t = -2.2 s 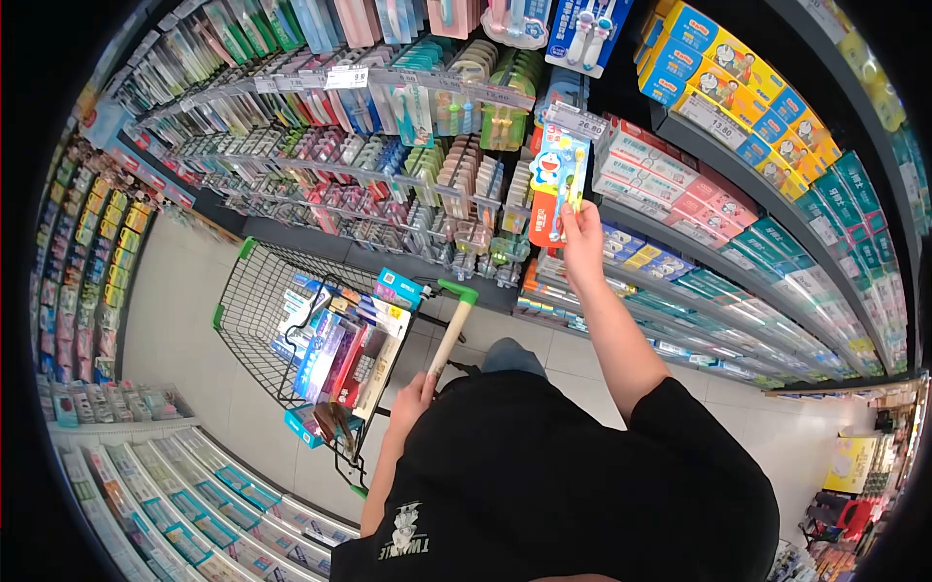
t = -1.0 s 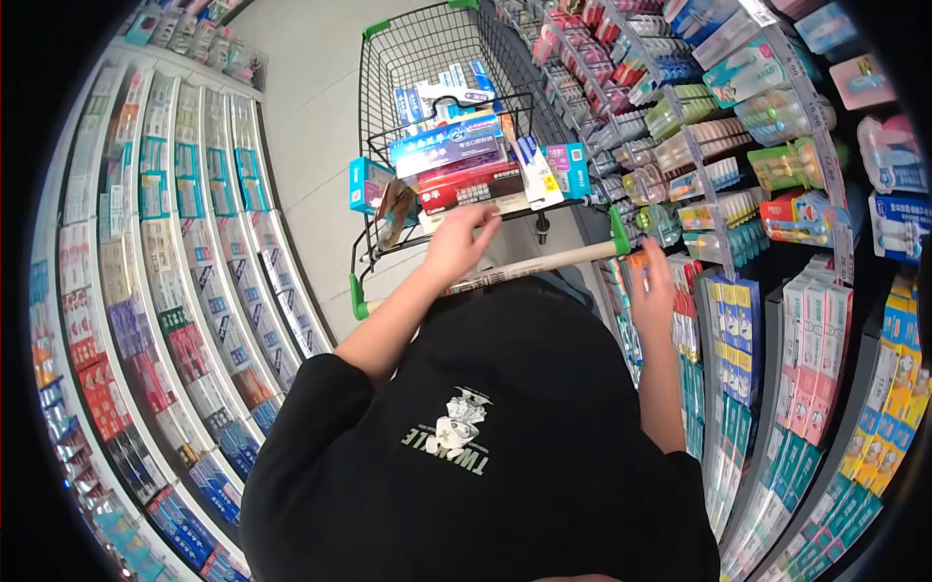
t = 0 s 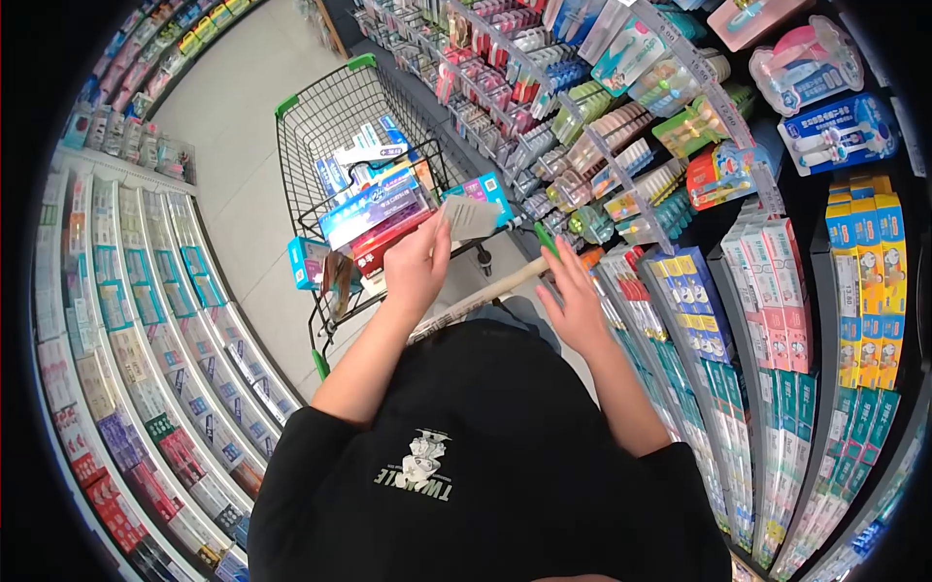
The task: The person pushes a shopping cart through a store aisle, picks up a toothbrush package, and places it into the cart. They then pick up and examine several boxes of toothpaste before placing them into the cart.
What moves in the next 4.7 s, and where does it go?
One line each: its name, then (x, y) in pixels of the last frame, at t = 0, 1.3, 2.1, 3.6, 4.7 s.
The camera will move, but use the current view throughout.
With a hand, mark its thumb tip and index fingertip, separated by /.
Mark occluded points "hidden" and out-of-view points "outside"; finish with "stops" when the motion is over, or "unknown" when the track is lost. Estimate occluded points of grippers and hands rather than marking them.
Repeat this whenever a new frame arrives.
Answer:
shopping cart with green trim: (390, 204) (364, 188) (358, 146) (265, 78) (239, 52)
white, yellow and blue toothbrush package: (469, 218) (486, 195) (434, 141) (325, 30) (270, 12)
left hand: (448, 230)/(442, 211) (401, 348)/(368, 355) (381, 281)/(352, 289) (265, 132)/(244, 145) (227, 92)/(211, 101)
right hand: (537, 292)/(546, 249) (501, 230)/(509, 216) (469, 158)/(475, 144) (333, 45)/(346, 38) (278, 19)/(289, 14)

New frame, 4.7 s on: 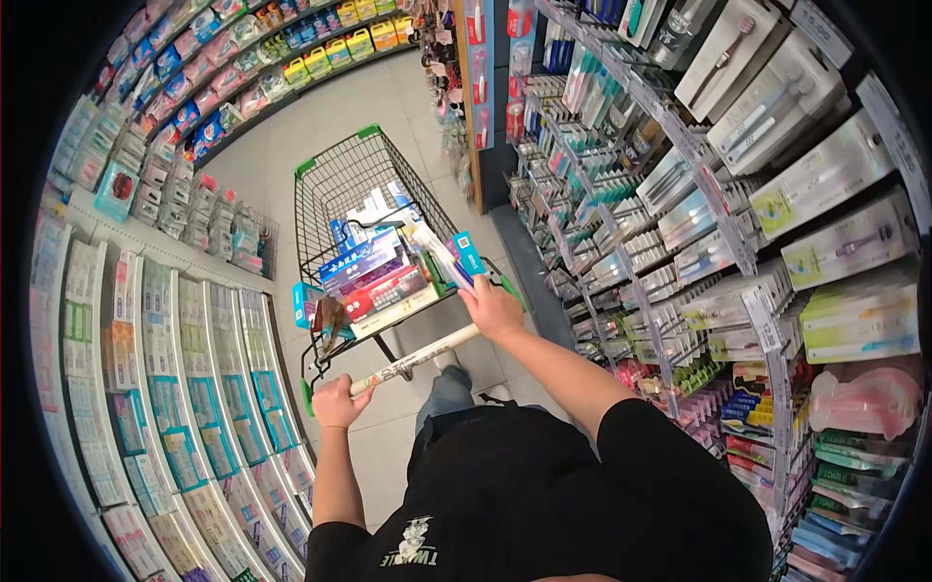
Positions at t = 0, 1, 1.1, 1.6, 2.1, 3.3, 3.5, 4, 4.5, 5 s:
shopping cart with green trim: (371, 255) (360, 196) (361, 192) (360, 190) (362, 193) (353, 200) (354, 203) (352, 201) (342, 202) (342, 202)
white, yellow and blue toothbrush package: (444, 258) (527, 51) (527, 45) (539, 37) (540, 32) (503, 33) (503, 33) hidden hidden hidden
red cartoon toothbrush package: (329, 320) (329, 320) (329, 320) (329, 320) (329, 320) (329, 320) (329, 320) (277, 227) (343, 187) (377, 196)
left hand: (371, 386)/(346, 392) (375, 256)/(374, 274) (385, 250)/(376, 274) (387, 245)/(377, 268) (398, 248)/(385, 271) (391, 244)/(387, 256) (336, 223)/(326, 220) (265, 232)/(260, 226) (320, 181)/(323, 180) (342, 203)/(346, 203)
right hand: (460, 293)/(477, 287) (531, 98)/(541, 94) (531, 88)/(540, 85) (529, 76)/(542, 75) (523, 71)/(537, 69) (435, 215)/(436, 215) (436, 219)/(439, 220) (427, 216)/(427, 213) (373, 214)/(358, 161) (416, 196)/(401, 184)

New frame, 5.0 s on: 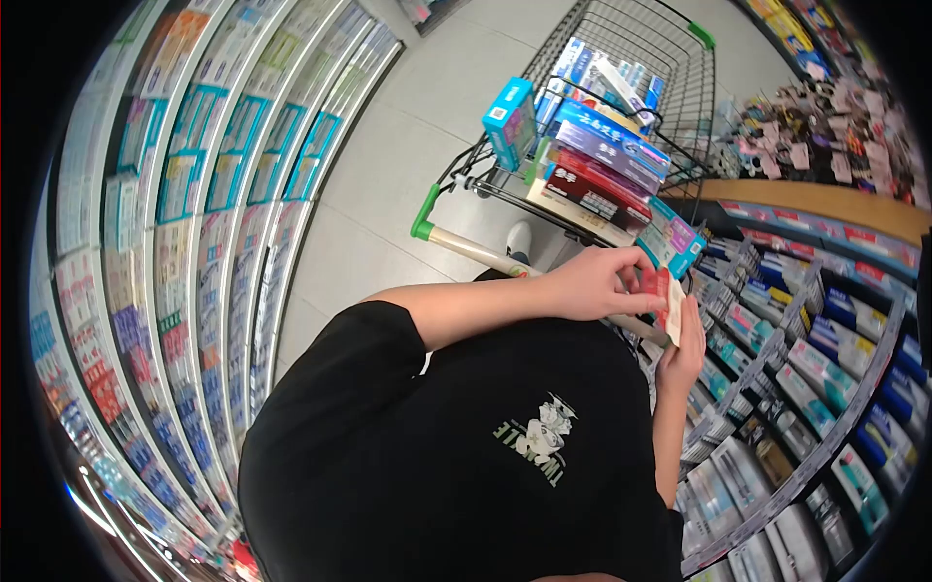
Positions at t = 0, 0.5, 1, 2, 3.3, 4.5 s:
shopping cart with green trim: (604, 138) (604, 142) (636, 168) (636, 268) (574, 328) (511, 320)
red cartoon toothbrush package: (668, 304) (714, 302) (708, 348) (591, 519) (604, 566) (609, 567)
left hand: (652, 304)/(647, 277) (529, 154)/(519, 156) (568, 278)/(538, 262) (565, 329)/(525, 317) (496, 388)/(470, 372) (463, 373)/(461, 364)
right hand: (678, 326)/(686, 300) (694, 326)/(698, 314) (691, 372)/(683, 363) (579, 523)/(583, 516) (598, 566)/(604, 564) (580, 519)/(591, 527)

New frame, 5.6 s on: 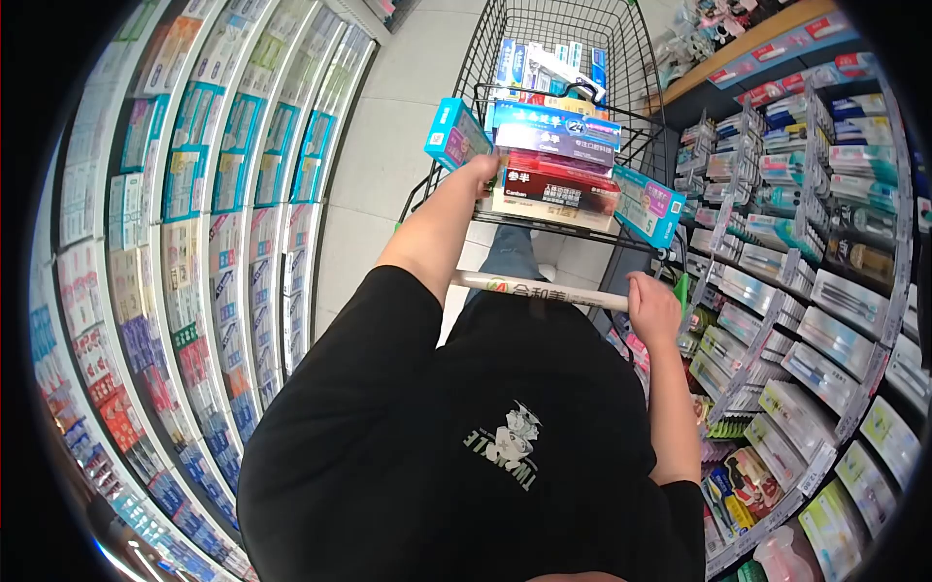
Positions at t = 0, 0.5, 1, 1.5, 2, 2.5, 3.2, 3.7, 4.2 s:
shopping cart with green trim: (556, 131) (567, 141) (580, 147) (647, 169) (614, 163) (593, 145) (576, 100) (556, 39) (533, 7)
purple toothpaste box: (555, 144) (555, 144) (563, 143) (585, 256) (571, 175) (523, 92) stops
red toothpaste box: (561, 192) (561, 192) (561, 192) (561, 192) (561, 192) (561, 192) (563, 144) (549, 93) (541, 60)
left hand: (500, 161)/(501, 166) (484, 131)/(485, 143) (524, 159)/(516, 127) (545, 257)/(543, 236) (543, 197)/(538, 167) (519, 177)/(504, 138) (531, 145)/(498, 132) (528, 84)/(496, 84) (517, 48)/(486, 53)
right hand: (634, 281)/(631, 279) (635, 283)/(635, 281) (637, 283)/(638, 284) (657, 287)/(667, 247) (652, 300)/(661, 283) (637, 291)/(639, 305) (647, 233)/(646, 227) (645, 132)/(660, 150) (640, 87)/(651, 106)

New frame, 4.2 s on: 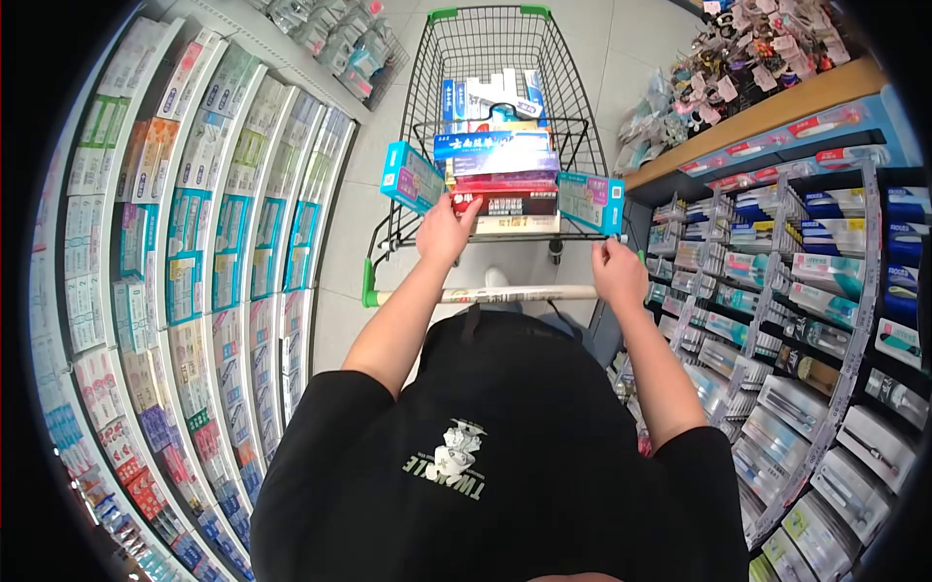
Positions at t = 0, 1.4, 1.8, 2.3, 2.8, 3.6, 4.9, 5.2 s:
shopping cart with green trim: (495, 153) (493, 161) (490, 160) (490, 160) (474, 150) (451, 165) (358, 318) (350, 368)
red toothpaste box: (505, 204) (503, 213) (535, 242) (550, 247) (571, 222) (579, 180) (459, 278) (434, 323)
left hand: (480, 206)/(451, 203) (478, 229)/(454, 215) (499, 240)/(485, 223) (507, 257)/(497, 224) (440, 254)/(424, 252) (460, 274)/(450, 267) (431, 420)/(424, 415) (438, 451)/(430, 449)
right hand: (597, 245)/(607, 260) (596, 254)/(604, 264) (575, 263)/(599, 229) (577, 263)/(592, 240) (586, 252)/(604, 233) (604, 210)/(613, 191) (493, 291)/(488, 265) (469, 331)/(457, 309)

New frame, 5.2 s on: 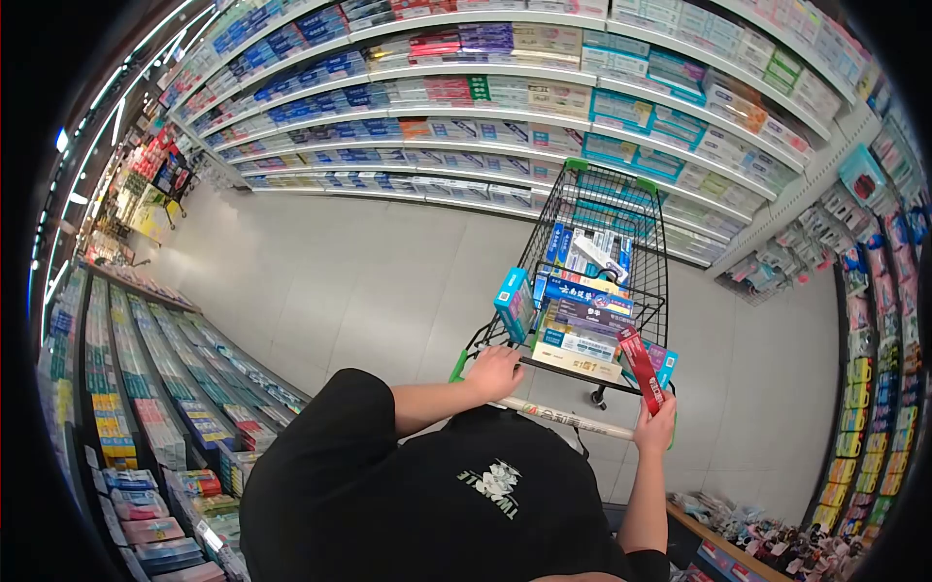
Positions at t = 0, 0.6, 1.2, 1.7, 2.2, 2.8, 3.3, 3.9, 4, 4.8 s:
shopping cart with green trim: (590, 288) (502, 268) (441, 262) (414, 248) (387, 238) (347, 219) (326, 206) (319, 192) (318, 190) (320, 176)
red toothpaste box: (642, 371) (582, 323) (528, 286) (492, 252) (445, 230) (387, 204) (383, 111) (402, 36) stops
left hand: (521, 369)/(516, 359) (465, 369)/(455, 358) (435, 363)/(426, 355) (420, 342)/(411, 338) (393, 326)/(387, 327) (350, 292)/(347, 295) (331, 262)/(327, 264) (346, 230)/(338, 247) (345, 229)/(337, 243) (345, 204)/(338, 223)
right hand: (644, 401)/(662, 392) (596, 352)/(611, 341) (552, 309)/(564, 292) (519, 269)/(526, 250) (474, 241)/(480, 225) (412, 210)/(417, 194) (396, 122)/(407, 109) (418, 44)/(417, 32) (417, 44)/(421, 34) (403, 44)/(406, 29)

